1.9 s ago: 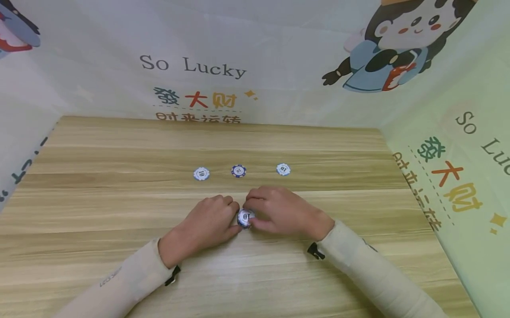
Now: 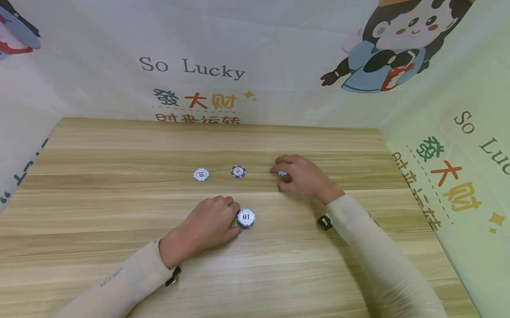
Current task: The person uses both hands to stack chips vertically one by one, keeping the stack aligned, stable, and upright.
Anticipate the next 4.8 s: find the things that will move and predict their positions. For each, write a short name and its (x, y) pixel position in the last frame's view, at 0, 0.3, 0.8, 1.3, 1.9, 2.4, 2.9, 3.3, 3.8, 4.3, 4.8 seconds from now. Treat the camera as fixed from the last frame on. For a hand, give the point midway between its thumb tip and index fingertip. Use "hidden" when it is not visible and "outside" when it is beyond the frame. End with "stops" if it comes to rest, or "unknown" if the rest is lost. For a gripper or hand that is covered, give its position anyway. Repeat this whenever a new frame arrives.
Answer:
light blue and white 10 poker chip: (282, 172) (284, 175) (285, 177) (287, 180) (287, 182) (281, 188) (271, 195) (263, 204) (255, 212) (249, 219) (247, 221)
right hand: (269, 176) (270, 177) (274, 177) (275, 180) (274, 183) (269, 187) (260, 194) (253, 202) (246, 210) (241, 217) (240, 219)

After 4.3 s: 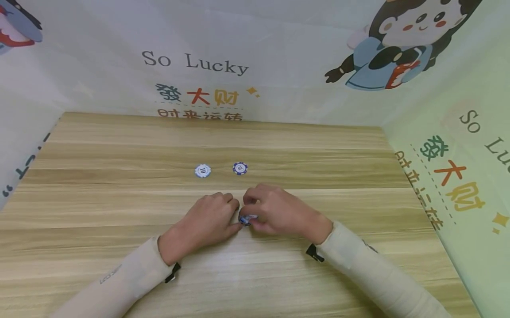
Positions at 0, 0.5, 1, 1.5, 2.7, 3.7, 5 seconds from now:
left hand: (232, 214) (231, 215) (231, 215) (232, 214) (228, 206) (215, 172) (204, 173)

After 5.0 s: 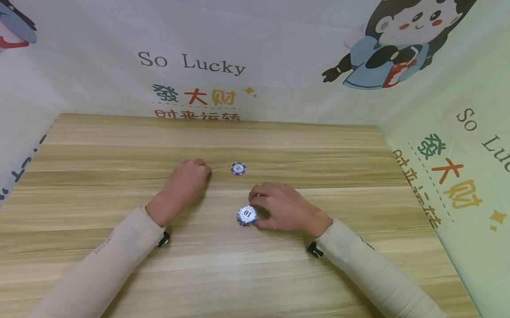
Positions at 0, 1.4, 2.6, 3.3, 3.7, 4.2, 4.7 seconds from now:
light blue and white 10 poker chip: hidden (224, 191) (247, 214) stops
left hand: (203, 174) (223, 186) (245, 207) stops

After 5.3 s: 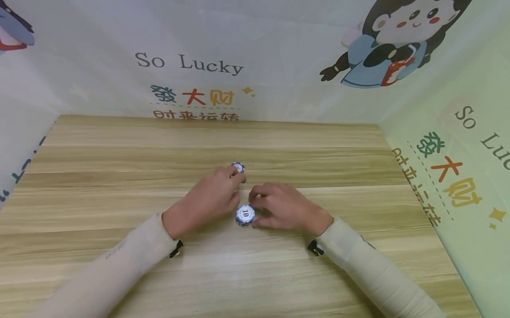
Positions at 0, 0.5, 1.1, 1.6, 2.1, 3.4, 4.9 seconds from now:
dark blue and white poker chip: (237, 168) (239, 171) (240, 171) hidden hidden (239, 199) (249, 213)
left hand: (235, 184) (234, 172) (238, 170) (234, 173) (229, 175) (237, 195) (248, 206)

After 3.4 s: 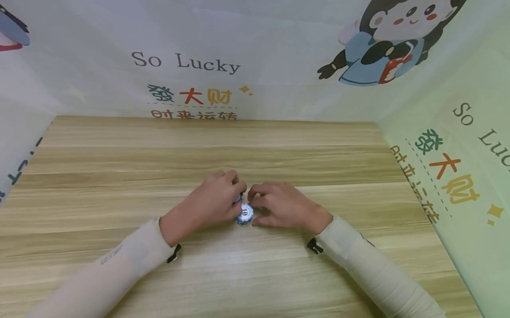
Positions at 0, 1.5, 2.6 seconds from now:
dark blue and white poker chip: (237, 198) (248, 212) (247, 213)
left hand: (236, 194) (247, 205) (245, 206)

